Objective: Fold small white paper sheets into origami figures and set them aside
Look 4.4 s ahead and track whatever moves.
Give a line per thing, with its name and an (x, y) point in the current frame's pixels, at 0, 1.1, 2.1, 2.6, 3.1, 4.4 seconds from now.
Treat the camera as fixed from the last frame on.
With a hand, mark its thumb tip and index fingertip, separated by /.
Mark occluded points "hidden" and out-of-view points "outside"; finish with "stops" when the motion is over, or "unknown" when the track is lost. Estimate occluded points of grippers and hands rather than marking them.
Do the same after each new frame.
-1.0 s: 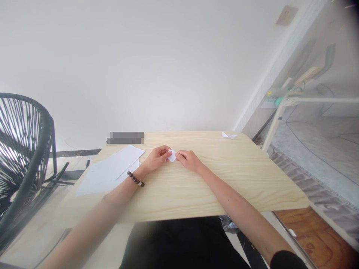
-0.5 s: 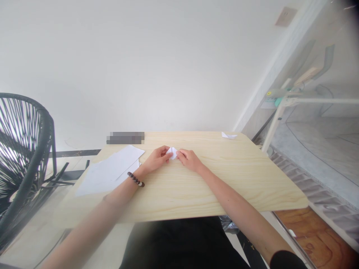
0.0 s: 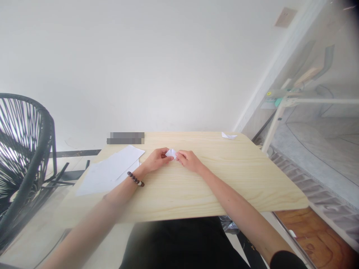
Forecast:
right hand: (178, 155)/(178, 162) (178, 154)/(178, 156) (178, 155)/(178, 157) (178, 155)/(178, 157) (178, 154)/(178, 158) (179, 152)/(178, 154)

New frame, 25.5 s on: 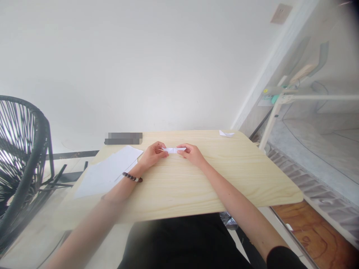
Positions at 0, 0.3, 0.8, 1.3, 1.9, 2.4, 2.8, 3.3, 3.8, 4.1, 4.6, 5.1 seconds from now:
left hand: (168, 153)/(167, 149) (171, 156)/(172, 154) (170, 155)/(171, 155) (169, 155)/(170, 153) (167, 154)/(169, 153) (166, 150)/(167, 148) (166, 150)/(167, 149) (169, 152)/(171, 151) (169, 152)/(170, 145) (169, 152)/(169, 150) stops

